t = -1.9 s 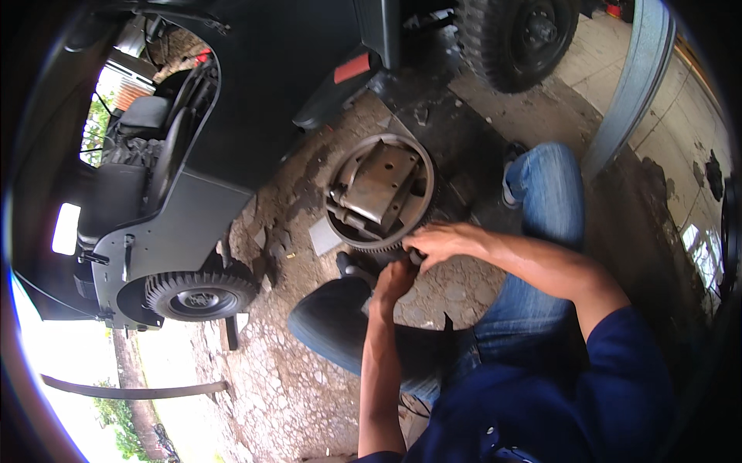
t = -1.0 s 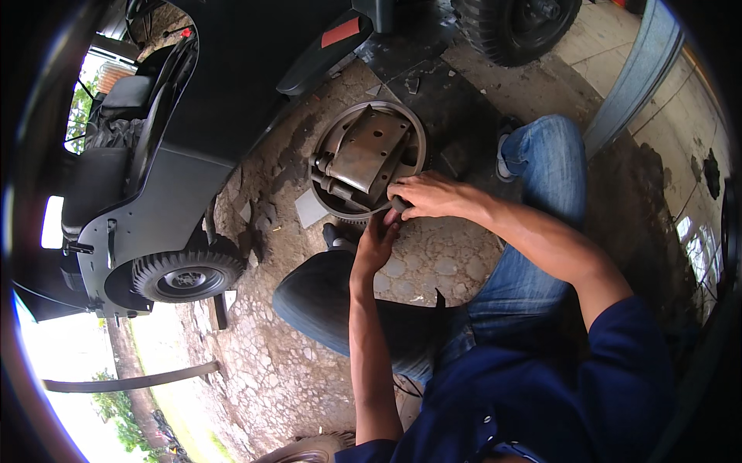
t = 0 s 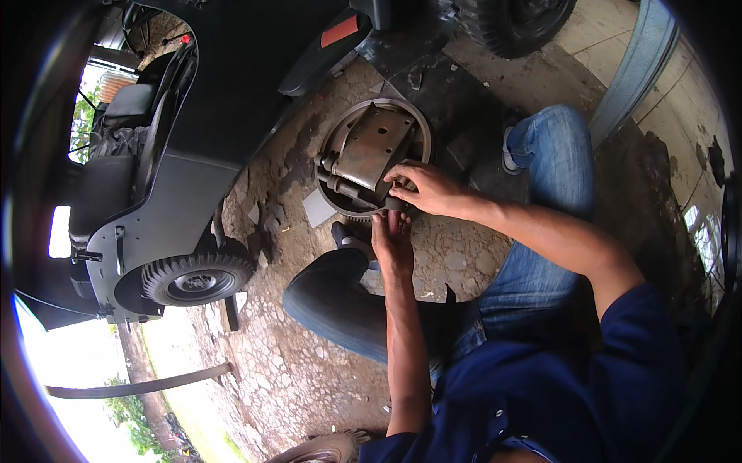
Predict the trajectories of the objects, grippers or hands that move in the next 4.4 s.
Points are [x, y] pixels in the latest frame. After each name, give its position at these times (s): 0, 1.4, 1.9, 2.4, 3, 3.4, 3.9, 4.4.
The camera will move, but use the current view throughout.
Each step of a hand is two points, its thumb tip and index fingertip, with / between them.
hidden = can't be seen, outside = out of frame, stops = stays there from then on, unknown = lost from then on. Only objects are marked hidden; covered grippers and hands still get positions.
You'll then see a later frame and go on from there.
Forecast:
small dark metal cylindrical part: [394, 203] [405, 189] [422, 206] [401, 231] stops
reddish piece of sandpaper: [393, 220] [406, 210] [428, 221] hidden hidden hidden hidden hidden
left hand: [371, 217]/[385, 209] [393, 211]/[410, 199] [432, 217]/[432, 218] [406, 236]/[400, 223] [406, 230]/[399, 216] stops
right hand: [392, 194]/[388, 176] [403, 179]/[407, 166] [419, 220]/[405, 198] [408, 239]/[396, 225] [411, 237]/[405, 217] stops

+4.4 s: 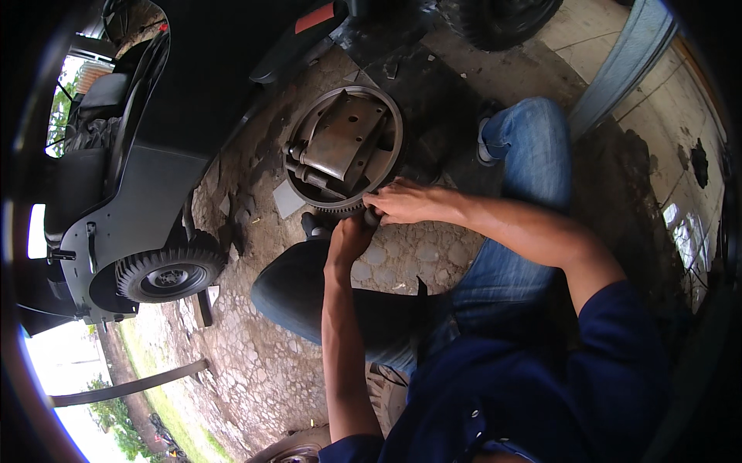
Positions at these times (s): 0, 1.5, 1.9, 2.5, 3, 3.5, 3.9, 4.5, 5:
right hand: [381, 224]/[375, 205] [379, 228]/[372, 205] [379, 227]/[368, 204] [377, 224]/[383, 202] [381, 222]/[379, 199] [389, 233]/[384, 212] [388, 230]/[387, 207] [389, 228]/[387, 207] [395, 239]/[390, 215]

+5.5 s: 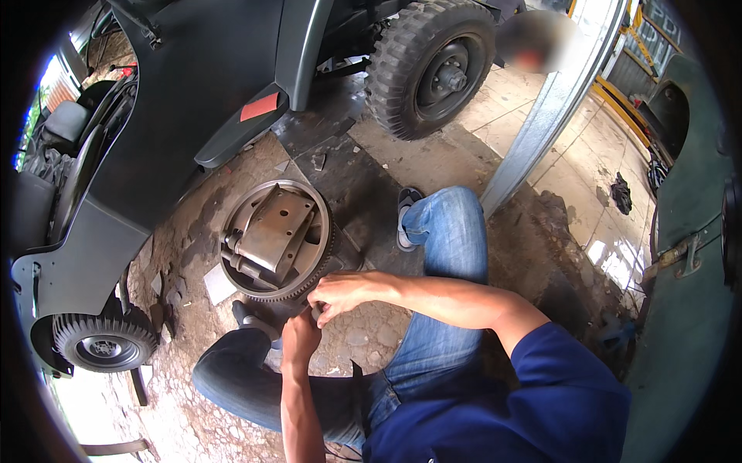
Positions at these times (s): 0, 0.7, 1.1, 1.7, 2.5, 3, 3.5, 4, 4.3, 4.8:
small dark metal cylindrical part: [317, 311] [308, 287] [306, 284] [307, 284] [317, 264] [320, 264] [318, 262] [316, 266] stops
left hand: [316, 317]/[313, 307] [307, 302]/[296, 290] [296, 299]/[288, 293] [299, 297]/[293, 289] [287, 291]/[288, 285] [284, 290]/[285, 282] [281, 292]/[284, 286] [281, 292]/[283, 285] [288, 294]/[287, 290] [288, 294]/[290, 293]
right hand: [324, 327]/[323, 309] [312, 302]/[311, 280] [313, 295]/[306, 273] [316, 298]/[301, 278] [309, 260]/[311, 251] [310, 282]/[304, 255] [296, 274]/[298, 269] [302, 278]/[301, 272] [303, 282]/[299, 275] [305, 287]/[302, 280]

